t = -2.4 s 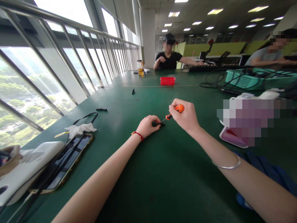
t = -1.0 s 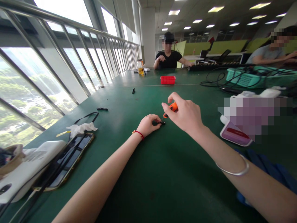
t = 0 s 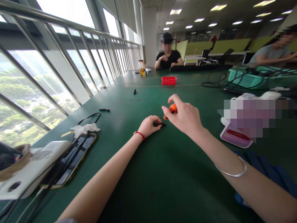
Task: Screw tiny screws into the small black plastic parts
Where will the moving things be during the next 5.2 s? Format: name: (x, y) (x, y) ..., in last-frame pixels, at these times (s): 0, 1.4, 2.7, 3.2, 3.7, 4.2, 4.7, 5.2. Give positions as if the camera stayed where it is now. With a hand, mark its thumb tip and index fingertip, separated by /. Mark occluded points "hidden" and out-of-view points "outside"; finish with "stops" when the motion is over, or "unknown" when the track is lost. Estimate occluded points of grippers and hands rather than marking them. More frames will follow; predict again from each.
right hand: (165, 108)/(169, 105) (163, 108)/(168, 110) (172, 107)/(175, 112) (174, 107)/(176, 112) (170, 106)/(174, 103) (170, 103)/(174, 107) (171, 105)/(173, 101) (171, 103)/(174, 105)

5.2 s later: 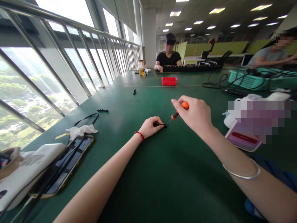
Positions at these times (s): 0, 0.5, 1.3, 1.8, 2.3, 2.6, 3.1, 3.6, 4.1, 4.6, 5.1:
right hand: (175, 103)/(178, 106) (173, 107)/(176, 101) (173, 105)/(177, 103) (174, 104)/(177, 106) (173, 107)/(177, 100) (173, 105)/(176, 98) (175, 103)/(178, 102) (174, 105)/(177, 104) (175, 105)/(178, 100) (175, 103)/(177, 108) (174, 106)/(177, 101)

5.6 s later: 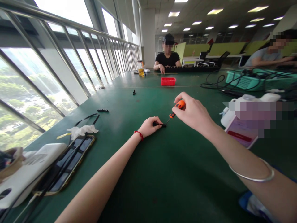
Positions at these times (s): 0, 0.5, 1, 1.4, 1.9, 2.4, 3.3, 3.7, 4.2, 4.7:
orange and black screwdriver: (175, 111) (177, 112) (179, 111) (173, 117) (168, 122) (168, 122) (174, 120) stops
small black plastic part: (160, 125) (160, 125) (160, 125) (160, 125) (161, 125) (161, 125) (154, 124) (113, 129) (110, 131) (110, 131)
left hand: (161, 126)/(161, 127) (161, 126)/(161, 127) (161, 126)/(162, 126) (161, 126)/(162, 126) (163, 128)/(161, 126) (163, 127)/(162, 126) (156, 127)/(156, 127) (119, 131)/(116, 132) (111, 129)/(108, 130) (112, 130)/(109, 131)
right hand: (175, 108)/(176, 105) (174, 106)/(177, 105) (175, 103)/(177, 112) (170, 124)/(169, 120) (167, 126)/(165, 126) (167, 127)/(165, 126) (175, 123)/(171, 124) (174, 125)/(170, 125) stops

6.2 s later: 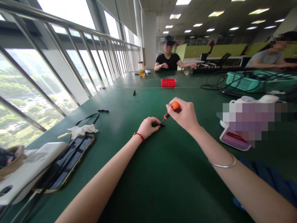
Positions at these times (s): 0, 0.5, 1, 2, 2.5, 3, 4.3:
right hand: (167, 106)/(170, 110) (167, 107)/(169, 111) (166, 109)/(167, 102) (163, 106)/(167, 105) (165, 108)/(168, 103) (164, 108)/(168, 101) (163, 107)/(165, 111)

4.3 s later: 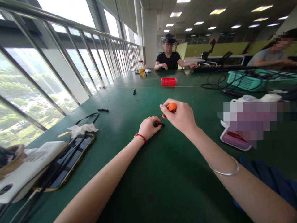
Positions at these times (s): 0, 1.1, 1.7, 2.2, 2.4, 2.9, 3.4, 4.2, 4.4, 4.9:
orange and black screwdriver: (168, 112) (182, 108) (174, 111) (174, 111) (174, 112) (174, 110) (173, 111) (175, 112) stops
right hand: (162, 106)/(165, 110) (178, 98)/(178, 104) (170, 103)/(174, 111) (171, 103)/(175, 111) (173, 101)/(175, 110) (174, 101)/(175, 105) (172, 106)/(173, 102) (173, 111)/(174, 112) (174, 105)/(176, 108) (175, 105)/(177, 109)

